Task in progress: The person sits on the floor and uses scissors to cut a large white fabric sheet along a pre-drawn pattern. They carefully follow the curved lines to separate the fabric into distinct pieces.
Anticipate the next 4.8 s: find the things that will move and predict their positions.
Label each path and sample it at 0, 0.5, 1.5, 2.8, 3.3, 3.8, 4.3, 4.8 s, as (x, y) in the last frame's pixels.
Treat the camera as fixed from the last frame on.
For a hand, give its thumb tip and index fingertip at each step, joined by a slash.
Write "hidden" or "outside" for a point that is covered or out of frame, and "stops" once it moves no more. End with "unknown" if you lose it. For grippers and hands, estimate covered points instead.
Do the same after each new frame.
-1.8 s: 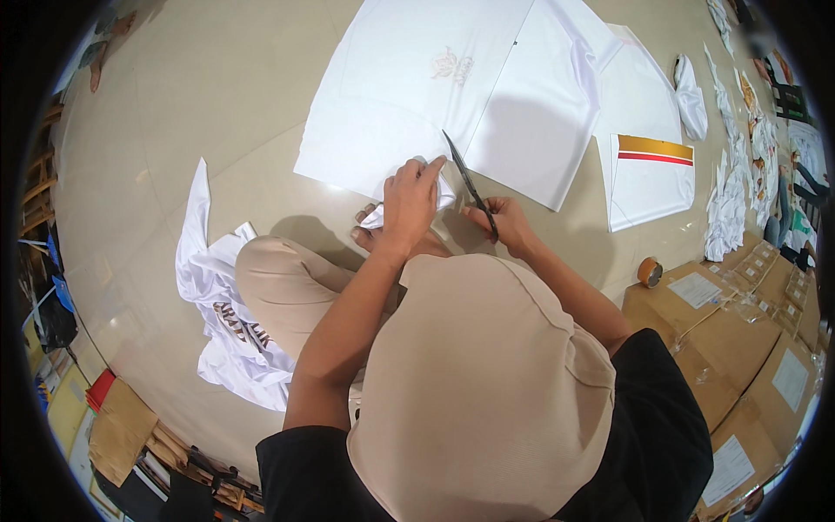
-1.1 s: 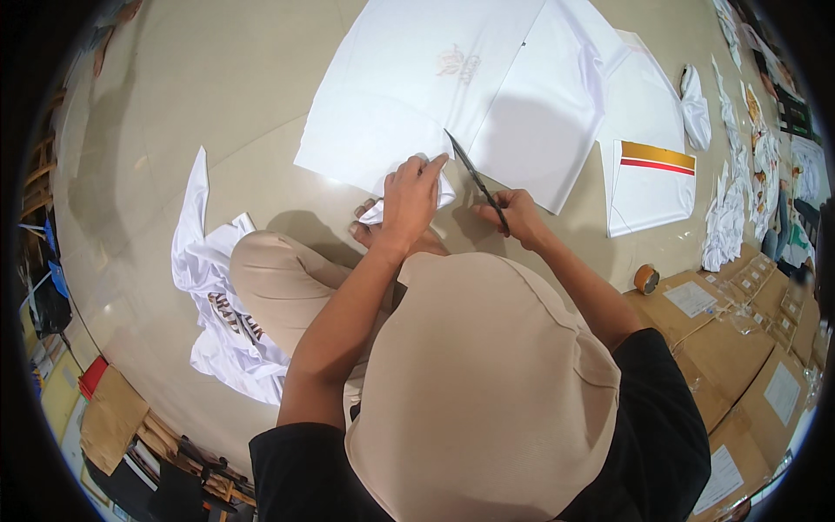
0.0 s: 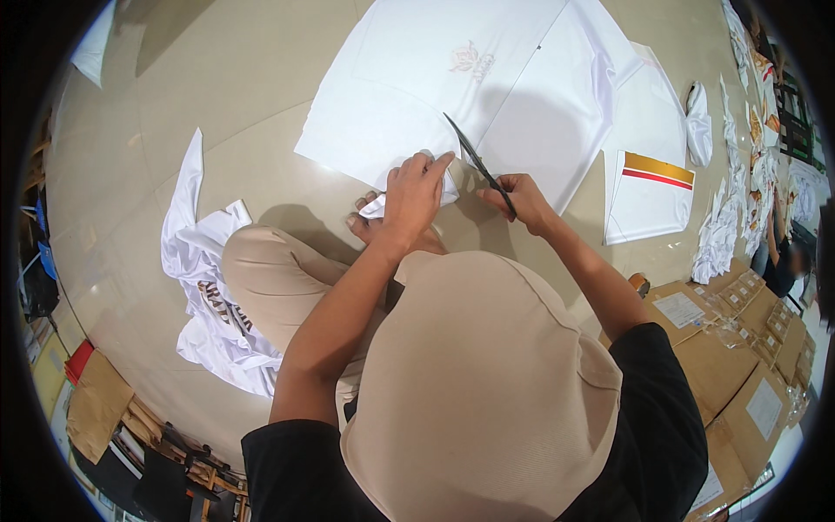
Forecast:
black scissors: (481, 167) (483, 165) (478, 150) (474, 136) (473, 134) (469, 129) (465, 125) (462, 118)
right hand: (480, 192)/(495, 202) (483, 192)/(498, 199) (481, 176)/(503, 184) (479, 164)/(502, 169) (480, 161)/(505, 166) (477, 155)/(501, 159) (471, 151)/(497, 154) (471, 145)/(498, 146)

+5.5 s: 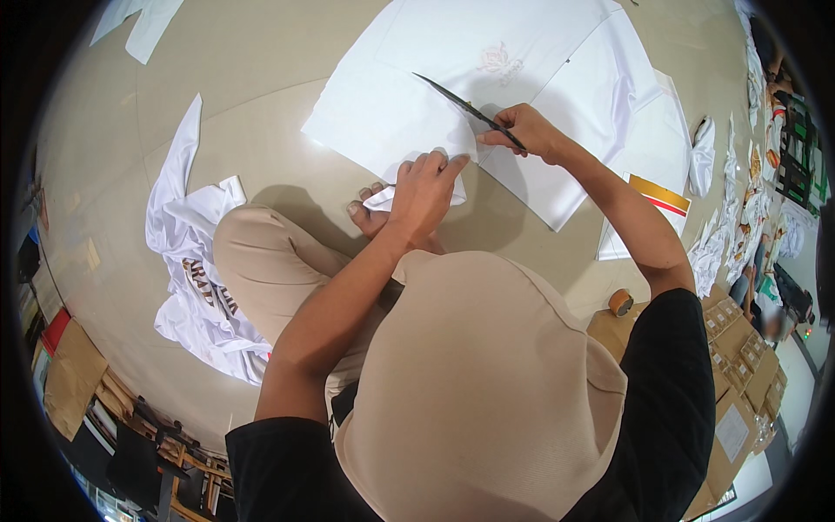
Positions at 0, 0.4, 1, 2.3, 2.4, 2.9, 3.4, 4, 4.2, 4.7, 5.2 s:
black scissors: (474, 111) (473, 112) (462, 102) (451, 91) (450, 90) (449, 92) (440, 85) (436, 82) (436, 83) (420, 76) (397, 72)
right hand: (479, 140)/(504, 143) (480, 141)/(505, 142) (469, 131)/(495, 134) (460, 120)/(487, 121) (459, 120)/(486, 120) (459, 121)/(486, 120) (448, 112)/(479, 114) (449, 113)/(476, 112) (448, 112)/(479, 112) (429, 104)/(462, 101) (399, 98)/(435, 96)

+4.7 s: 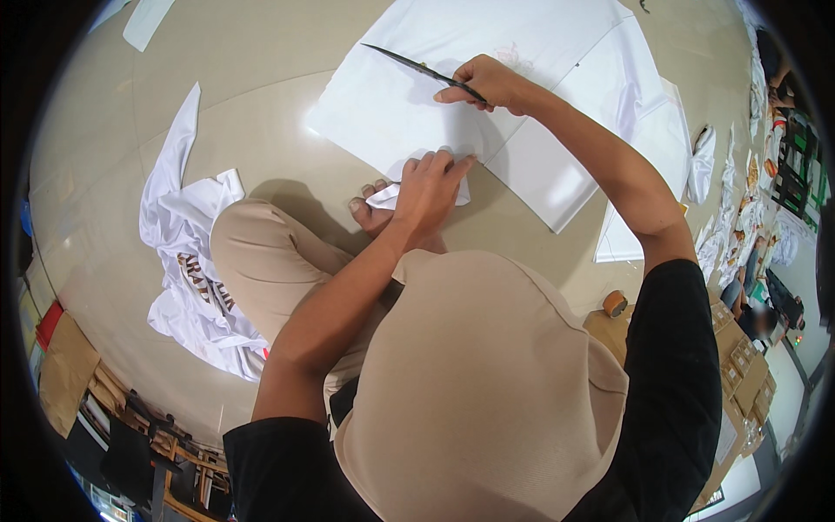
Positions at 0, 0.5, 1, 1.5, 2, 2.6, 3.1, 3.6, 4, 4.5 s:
black scissors: (428, 72) (406, 66) (466, 151) (477, 196) (461, 196) (475, 219) stops
large white fabric sheet with faint logo: (514, 65) (514, 65) (514, 65) (514, 65) (514, 65) (514, 65) (514, 65) (528, 59) (518, 64) (500, 28)
crumpled white fabric offcut: (391, 193) (391, 192) (394, 169) (392, 148) (382, 141) (491, 192) hidden hidden hidden hidden
left hand: (453, 181)/(472, 159) (454, 179)/(470, 161) (356, 145)/(353, 159) (382, 171)/(381, 134) (362, 139)/(360, 129) (480, 185)/(485, 171) (350, 68)/(339, 50) (386, 38)/(353, 19) (357, 46)/(351, 46) outside
right hand: (437, 101)/(470, 99) (406, 94)/(443, 93) (463, 187)/(487, 193) (476, 229)/(495, 228) (466, 237)/(480, 223) (483, 212)/(483, 187) (672, 246)/(672, 244) (566, 182)/(592, 189) (580, 185)/(574, 179) (669, 26)/(655, 15)

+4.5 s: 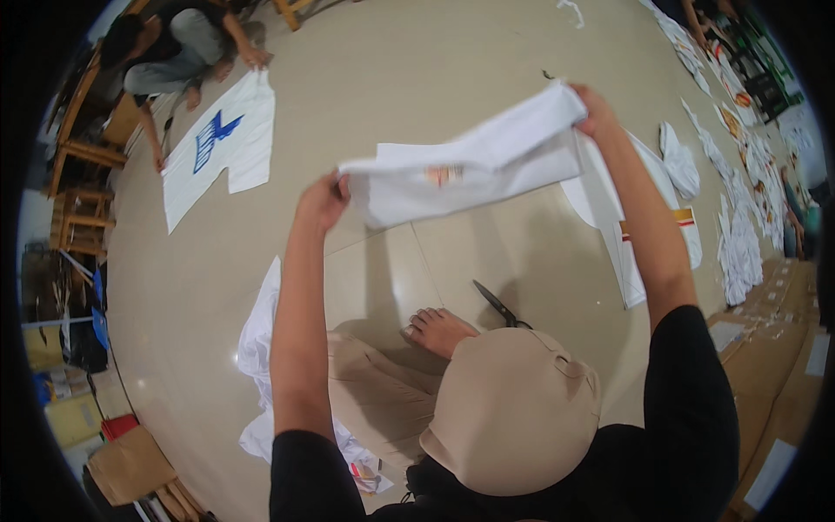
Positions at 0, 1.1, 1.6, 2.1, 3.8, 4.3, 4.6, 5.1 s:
black scissors: (504, 311) (504, 311) (504, 311) (500, 311) (472, 298) stops
large white fabric sheet with faint logo: (467, 167) (488, 140) (500, 164) (497, 176) (495, 192) stops
left hand: (334, 168)/(339, 168) (427, 221)/(430, 229) (443, 257)/(443, 265) (443, 262)/(443, 272) (447, 270)/(450, 277) stops
right hand: (561, 80)/(550, 80) (594, 149)/(595, 152) (618, 186)/(624, 181) (511, 347)/(516, 333) (472, 318)/(485, 329) stops

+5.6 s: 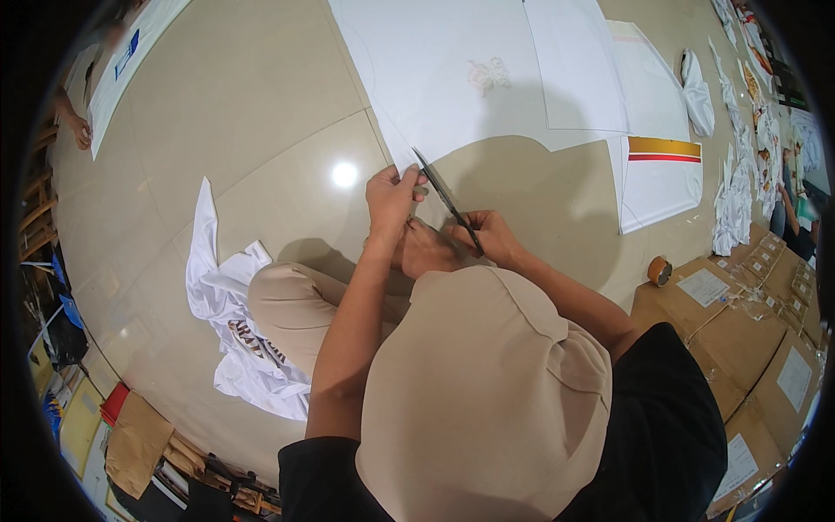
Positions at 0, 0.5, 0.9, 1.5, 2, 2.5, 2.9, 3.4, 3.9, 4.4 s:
black scissors: (449, 204) (450, 205) (450, 205) (447, 196) (444, 193) (443, 192) (437, 181) (435, 180) (435, 179) (428, 167)
right hand: (448, 230)/(460, 241) (451, 231)/(463, 243) (454, 231)/(467, 242) (452, 226)/(460, 236) (448, 220)/(461, 231) (447, 220)/(460, 231) (439, 207)/(451, 218) (439, 207)/(451, 217) (437, 206)/(450, 216) (431, 195)/(446, 204)

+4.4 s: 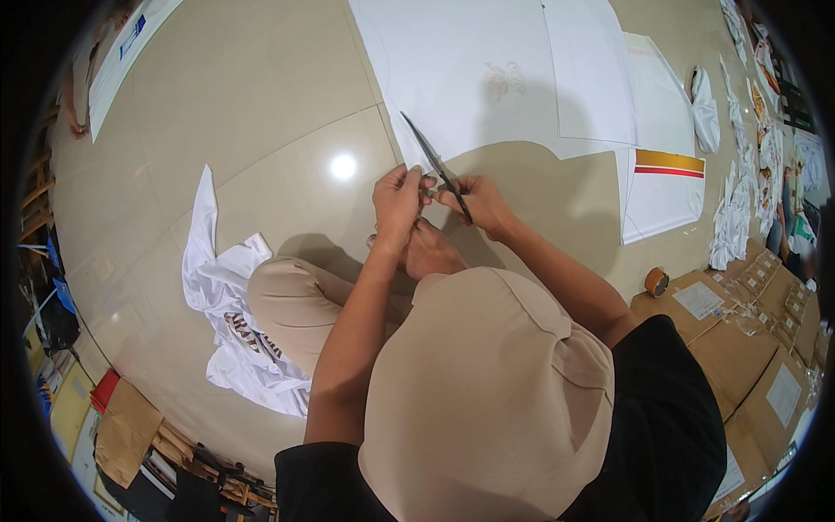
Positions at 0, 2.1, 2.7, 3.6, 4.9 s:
black scissors: (437, 167) (432, 157) (428, 152) (427, 148) (424, 143)
right hand: (438, 196)/(452, 205) (428, 184)/(443, 198) (427, 181)/(443, 194) (428, 180)/(441, 188) (427, 175)/(436, 182)

